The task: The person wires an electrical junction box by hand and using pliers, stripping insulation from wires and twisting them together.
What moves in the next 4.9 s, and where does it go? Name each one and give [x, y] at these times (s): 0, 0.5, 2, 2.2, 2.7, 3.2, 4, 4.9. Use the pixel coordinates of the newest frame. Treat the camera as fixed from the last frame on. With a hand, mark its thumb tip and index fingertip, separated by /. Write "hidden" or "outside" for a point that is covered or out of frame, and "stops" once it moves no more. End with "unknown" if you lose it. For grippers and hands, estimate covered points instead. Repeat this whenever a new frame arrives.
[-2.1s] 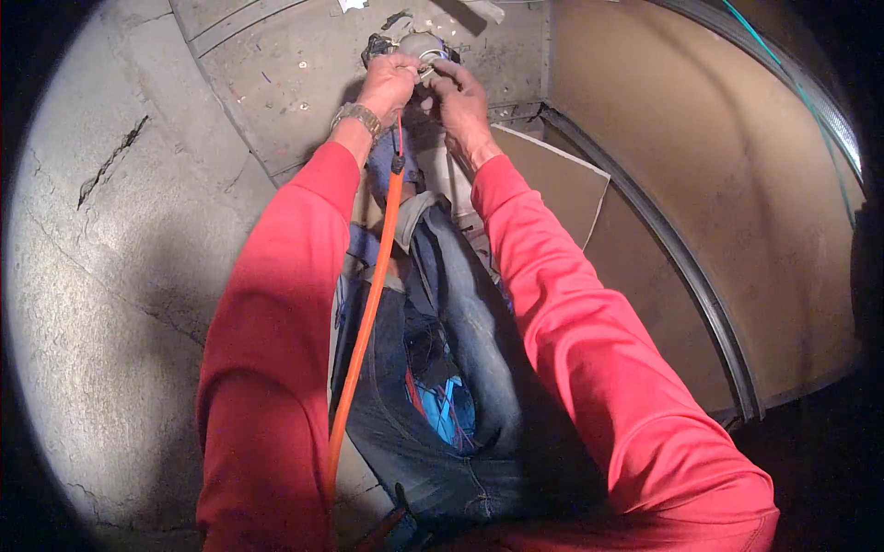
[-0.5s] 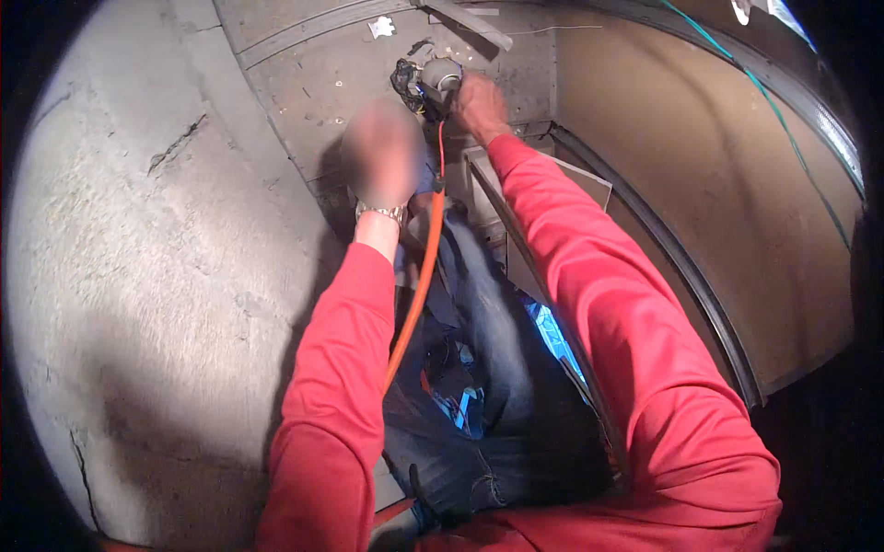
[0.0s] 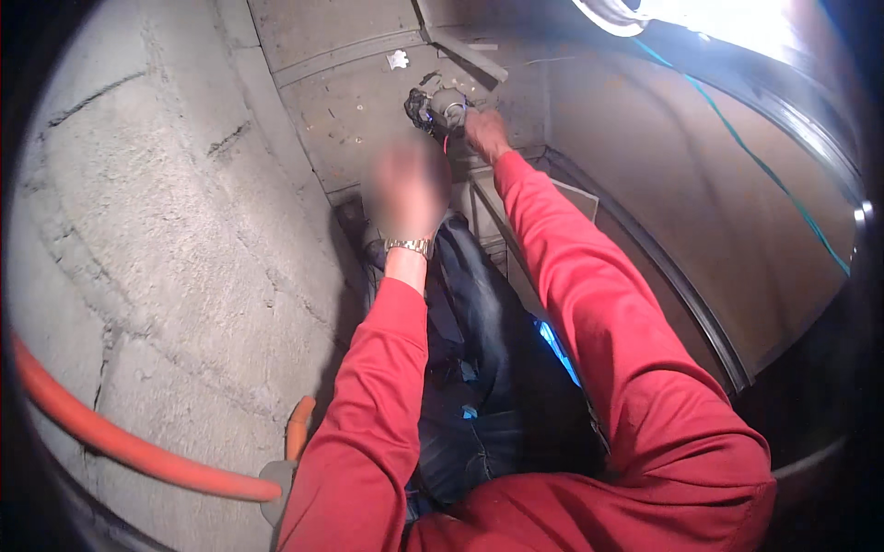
yellow-handled needle-nose pliers: hidden hidden hidden hidden [182, 535] [256, 536] outside hidden
left hand: [419, 149]/[413, 142] [488, 203]/[487, 181] outside [223, 543]/[180, 541] [215, 549]/[198, 530] [285, 551]/[280, 538] outside [308, 541]/[266, 544]
right hand: [469, 115]/[475, 121] [496, 196]/[478, 203] unknown

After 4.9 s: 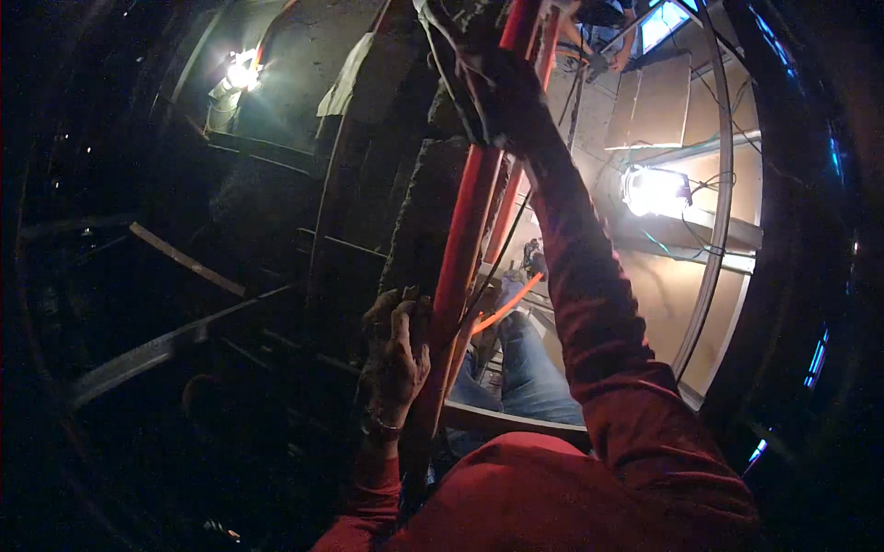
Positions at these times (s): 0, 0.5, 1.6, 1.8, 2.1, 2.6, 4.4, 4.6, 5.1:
red and black handled pliers: [453, 62] [560, 262] [560, 248] [565, 250] [561, 247] [571, 254] [565, 270] stops
left hand: [420, 338]/[405, 301] [483, 307]/[477, 292] [558, 281]/[557, 282] [555, 271]/[554, 270] [560, 259]/[555, 254] stops
right hand: [449, 68]/[450, 67] [547, 289]/[546, 279] [554, 255]/[559, 258] [555, 258]/[560, 259] [552, 255]/[556, 258] [561, 259]/[561, 263] [566, 282]/[560, 273] [559, 273]/[565, 275] [568, 275]/[561, 273]

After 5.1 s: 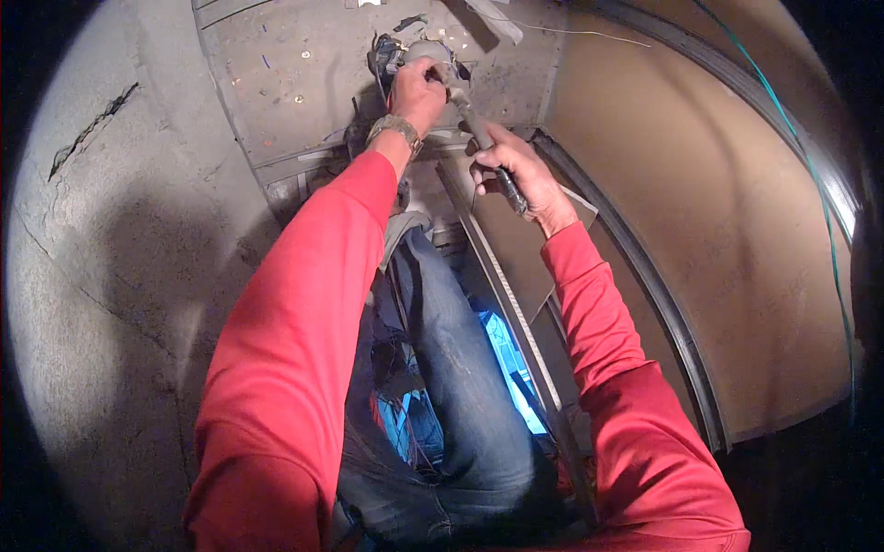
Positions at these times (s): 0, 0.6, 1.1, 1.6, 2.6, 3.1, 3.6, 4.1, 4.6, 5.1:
red and black handled pliers: [478, 131] [471, 113] [471, 105] [468, 102] [476, 101] [472, 103] [481, 111] [477, 108] [484, 101] [485, 91]
left hand: [445, 75]/[442, 72] [451, 72]/[451, 73] [450, 73]/[451, 76] [444, 74]/[443, 77] [443, 79]/[444, 76] [448, 76]/[449, 64] [468, 80]/[449, 48] [479, 94]/[451, 62] [474, 92]/[445, 67] [450, 89]/[441, 64]
right hand: [492, 149]/[472, 130] [471, 163]/[465, 141] [468, 151]/[472, 123] [488, 148]/[478, 103] [481, 136]/[488, 119] [464, 132]/[476, 123] [466, 129]/[472, 141] [471, 131]/[481, 132] [473, 127]/[486, 127] [472, 124]/[469, 109]

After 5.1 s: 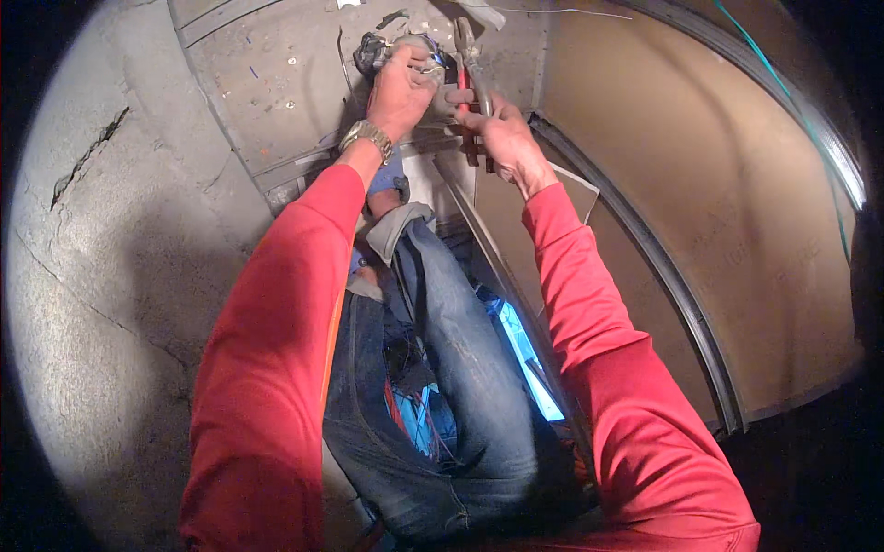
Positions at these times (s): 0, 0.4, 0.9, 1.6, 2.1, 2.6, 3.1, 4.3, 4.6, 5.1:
red and black handled pliers: [471, 80] [471, 121] [447, 121] [467, 166] [491, 224] [504, 247] [536, 311] [497, 134] [484, 104] [468, 91]
yellow-handled needle-nose pliers: hidden hidden hidden hidden hidden hidden outside [463, 274] [448, 217] [431, 171]
left hand: [436, 81]/[426, 58] [421, 71]/[417, 74] [409, 69]/[412, 78] [476, 132]/[463, 111] [575, 415]/[575, 393] outside outside [495, 295]/[492, 298] [470, 230]/[469, 252] [449, 181]/[449, 193]
right hand: [462, 114]/[458, 99] [471, 154]/[449, 123] [449, 171]/[438, 143] [445, 174]/[440, 160] [480, 264]/[465, 249] [483, 293]/[480, 257] [500, 335]/[500, 311] [493, 160]/[495, 147] [487, 132]/[493, 115] [480, 121]/[481, 100]

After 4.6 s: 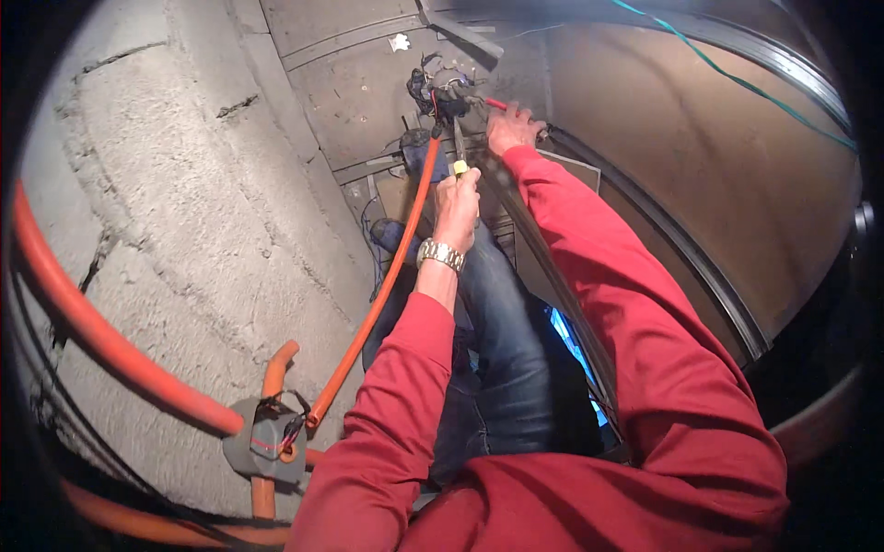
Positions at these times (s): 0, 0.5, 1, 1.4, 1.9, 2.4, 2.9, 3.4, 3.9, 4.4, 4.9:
red and black handled pliers: [490, 106] [479, 100] [491, 107] [485, 109] [481, 106] [470, 109] [473, 103] [486, 100] [475, 101] [484, 103] [496, 125]
yellow-handled needle-nose pliers: [460, 163] [453, 145] [460, 117] [450, 118] [451, 110] [450, 108] [449, 107] [451, 106] [450, 105] [442, 114] [448, 150]
left hand: [475, 171]/[477, 187] [464, 150]/[466, 160] [460, 112]/[466, 120] [454, 112]/[459, 121] [456, 104]/[462, 112] [455, 105]/[463, 112] [456, 105]/[460, 112] [459, 116]/[451, 123] [456, 100]/[467, 107] [449, 122]/[436, 125] [472, 160]/[469, 170]
right hand: [494, 124]/[499, 115] [489, 118]/[490, 106] [493, 131]/[492, 119] [496, 130]/[493, 122] [494, 145]/[491, 115] [478, 140]/[478, 111] [490, 141]/[484, 106] [497, 126]/[490, 115] [490, 128]/[483, 112] [493, 126]/[485, 118] [495, 142]/[493, 134]

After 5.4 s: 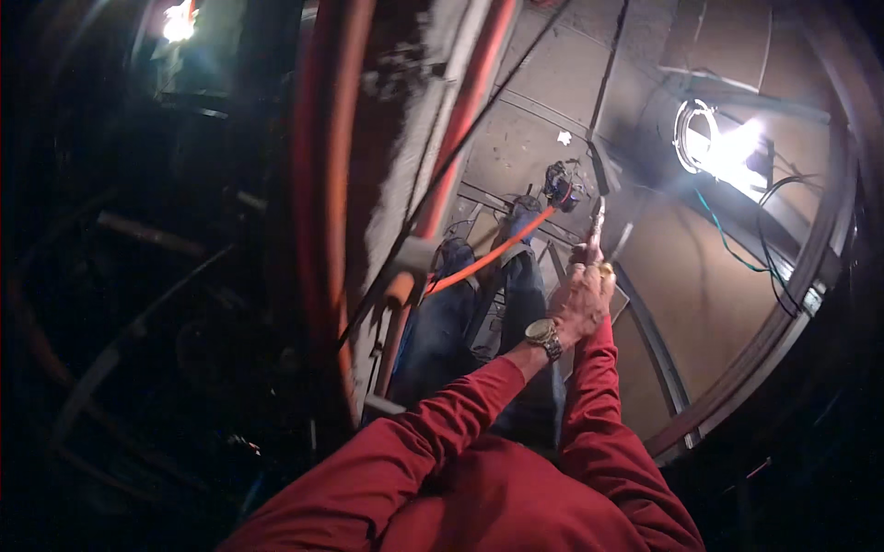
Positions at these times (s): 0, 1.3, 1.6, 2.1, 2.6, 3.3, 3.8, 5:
red and black handled pliers: [594, 235] [289, 18] hidden hidden hidden hidden hidden hidden
black electrical tape roll: hidden hidden hidden hidden hidden [367, 368] [502, 309] [565, 219]
left hand: [605, 284]/[594, 279] [314, 337]/[278, 311] [314, 341]/[282, 313] [314, 347]/[286, 318] [313, 351]/[287, 322] [335, 374]/[323, 340] [490, 294]/[492, 295] [567, 211]/[559, 215]
right hand: [589, 248]/[582, 247] [267, 88]/[289, 15] outside outside [332, 127]/[309, 95] [356, 363]/[339, 344] [510, 318]/[512, 295] [572, 218]/[569, 228]

